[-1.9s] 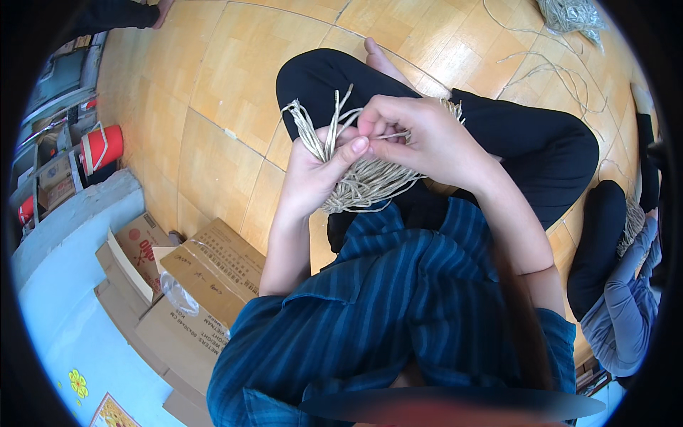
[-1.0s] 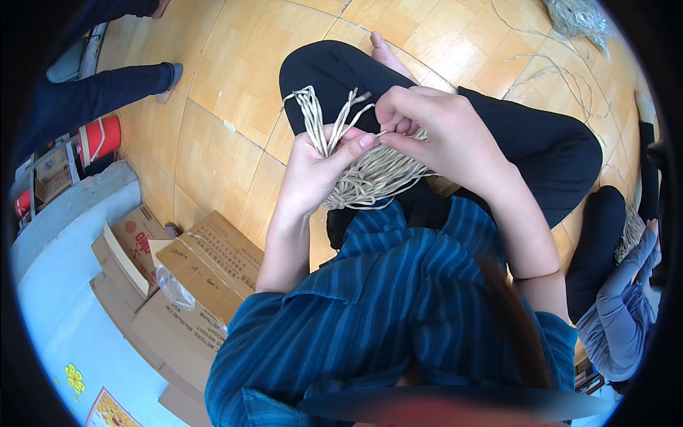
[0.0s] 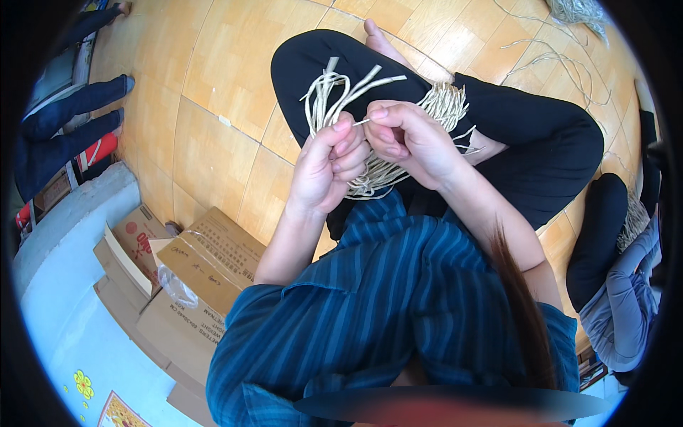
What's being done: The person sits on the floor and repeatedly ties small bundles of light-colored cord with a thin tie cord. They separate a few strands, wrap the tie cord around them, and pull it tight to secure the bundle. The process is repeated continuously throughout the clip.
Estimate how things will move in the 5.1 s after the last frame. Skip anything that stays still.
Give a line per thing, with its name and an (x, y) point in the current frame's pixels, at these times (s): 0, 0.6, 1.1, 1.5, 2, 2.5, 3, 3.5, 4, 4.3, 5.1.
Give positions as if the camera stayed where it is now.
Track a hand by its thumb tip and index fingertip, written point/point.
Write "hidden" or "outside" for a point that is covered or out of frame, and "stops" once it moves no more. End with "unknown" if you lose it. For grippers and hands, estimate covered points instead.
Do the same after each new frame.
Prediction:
bundle of light-colored cords: (372, 175) (365, 176) (365, 167) (353, 172) (357, 171) (358, 170) (356, 169) (354, 169) (359, 166) stops
left hand: (340, 116)/(334, 147) (330, 129)/(324, 157) (306, 108)/(330, 107) (262, 104)/(286, 125) (296, 127)/(303, 85) (279, 101)/(306, 99) (325, 98)/(341, 86) (343, 108)/(349, 96) (325, 110)/(338, 104) (343, 101)/(355, 85) (371, 108)/(372, 95)
right hand: (376, 110)/(392, 136) (392, 113)/(408, 139) (436, 76)/(425, 82) (365, 125)/(356, 113) (281, 112)/(287, 108) (410, 117)/(408, 111) (372, 98)/(375, 93) (359, 110)/(362, 103) (429, 60)/(426, 60) (372, 101)/(365, 95) (386, 105)/(390, 102)

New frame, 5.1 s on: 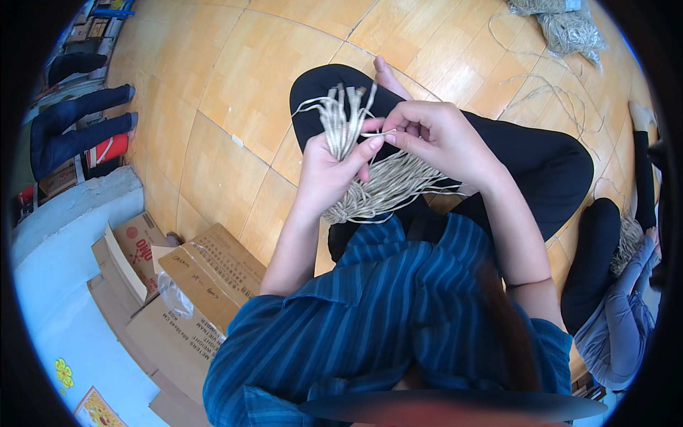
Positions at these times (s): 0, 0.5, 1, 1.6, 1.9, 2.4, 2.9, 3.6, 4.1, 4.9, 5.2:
bundle of light-colored cords: (369, 192) (373, 192) (374, 194) (361, 204) (360, 203) (370, 203) (376, 193) stops
left hand: (379, 140)/(380, 128) (380, 137)/(384, 148) (348, 122)/(351, 149) (334, 141)/(328, 163) (331, 139)/(326, 162) (319, 138)/(326, 158) (363, 139)/(347, 107) (296, 115)/(312, 136) (319, 119)/(340, 117) (337, 119)/(364, 111) (383, 144)/(385, 132)
right hand: (392, 137)/(396, 135) (386, 158)/(391, 157) (381, 138)/(385, 152) (372, 164)/(386, 181) (374, 155)/(386, 175) (365, 157)/(374, 177) (375, 122)/(396, 128) (424, 151)/(425, 145) (394, 162)/(396, 156) (412, 119)/(403, 111) (395, 134)/(402, 123)

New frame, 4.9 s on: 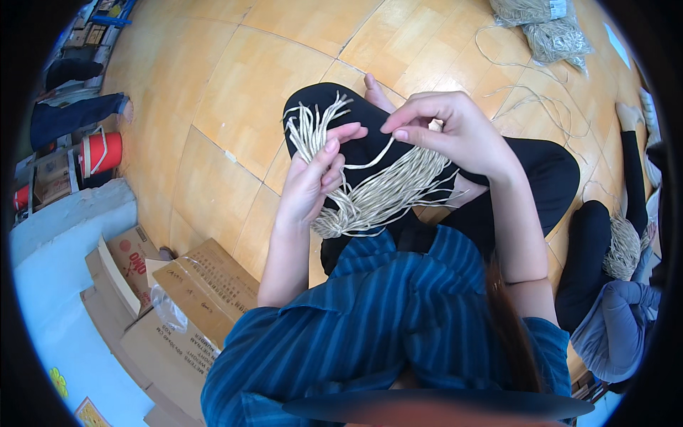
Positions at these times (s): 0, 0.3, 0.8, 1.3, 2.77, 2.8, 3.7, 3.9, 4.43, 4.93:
left hand: (329, 136)/(354, 128) (373, 160)/(374, 148) (383, 158)/(387, 153) (391, 182)/(395, 176) (318, 148)/(344, 138) (319, 147)/(346, 137) (309, 139)/(330, 150) (328, 142)/(346, 133) (346, 149)/(354, 158) (349, 150)/(361, 131)
right hand: (399, 136)/(391, 128) (384, 150)/(390, 140) (398, 137)/(411, 137) (403, 180)/(411, 190) (396, 154)/(391, 150) (386, 169)/(384, 162) (419, 151)/(417, 145) (418, 143)/(419, 136) (412, 159)/(412, 153) (410, 163)/(416, 155)

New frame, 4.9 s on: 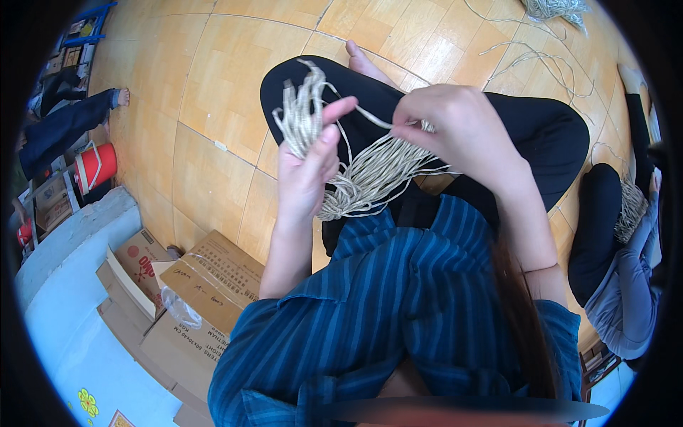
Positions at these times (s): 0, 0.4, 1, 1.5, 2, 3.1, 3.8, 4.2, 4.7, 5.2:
bundle of light-colored cords: (357, 186) (360, 188) (384, 154) (384, 184) (366, 192) (369, 181) (353, 186) (356, 183) (361, 187) (358, 189)
left hand: (330, 124)/(344, 102) (365, 131)/(374, 142) (347, 145)/(347, 134) (319, 122)/(335, 131) (312, 126)/(308, 145) (299, 109)/(326, 107) (298, 117)/(321, 89) (361, 122)/(367, 117) (342, 124)/(341, 149) (328, 136)/(320, 165)
right hand: (401, 131)/(407, 122) (376, 151)/(388, 156) (360, 176)/(350, 190) (370, 125)/(368, 148) (373, 123)/(376, 149) (405, 79)/(404, 77) (398, 119)/(393, 107) (382, 130)/(389, 121) (364, 148)/(375, 166) (378, 143)/(392, 167)

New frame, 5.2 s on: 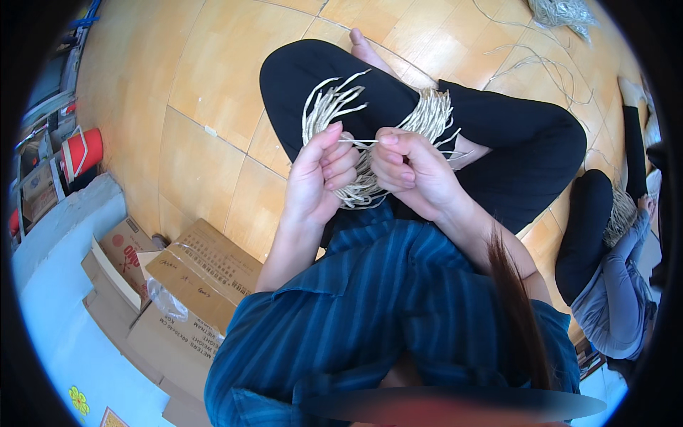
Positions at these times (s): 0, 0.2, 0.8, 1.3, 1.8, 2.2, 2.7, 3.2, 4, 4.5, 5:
bundle of light-colored cords: (363, 181) (364, 181) (352, 179) (356, 178) (359, 179) (361, 179) (367, 177) (376, 174) (379, 175) (376, 178) (362, 176)
left hand: (332, 124)/(322, 154) (329, 126)/(322, 152) (290, 104)/(315, 103) (275, 109)/(309, 109) (341, 109)/(345, 112) (343, 106)/(362, 94) (379, 116)/(380, 117) (351, 111)/(359, 139) (341, 125)/(345, 147) (332, 100)/(352, 109) (278, 100)/(307, 92)
right hand: (387, 134)/(399, 160) (374, 136)/(391, 167) (402, 105)/(404, 97) (406, 129)/(418, 120) (398, 115)/(398, 113) (391, 123)/(401, 116) (401, 122)/(414, 117) (393, 117)/(396, 130) (430, 132)/(438, 153) (367, 88)/(355, 87) (418, 95)/(428, 96)

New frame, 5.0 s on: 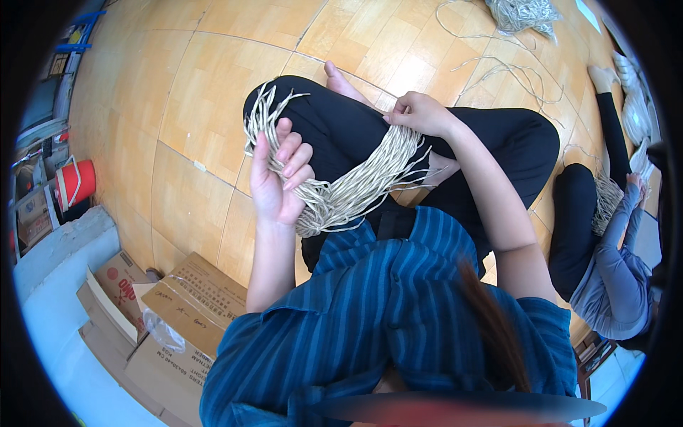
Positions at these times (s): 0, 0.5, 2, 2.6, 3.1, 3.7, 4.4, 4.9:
bundle of light-colored cords: (341, 201) (345, 197) (359, 197) (369, 199) (360, 203) (363, 199) (342, 198) (350, 201)
left hand: (258, 134)/(283, 125) (288, 133)/(312, 115) (370, 169)/(375, 163) (361, 176)/(371, 172) (355, 168)/(357, 168) (333, 137)/(329, 144) (349, 153)/(349, 147) (369, 147)/(370, 138)
right hand: (391, 119)/(401, 119) (400, 100)/(399, 97) (383, 168)/(394, 158) (385, 176)/(397, 196) (370, 180)/(382, 175) (346, 161)/(355, 182) (360, 169)/(365, 183) (376, 158)/(384, 175)

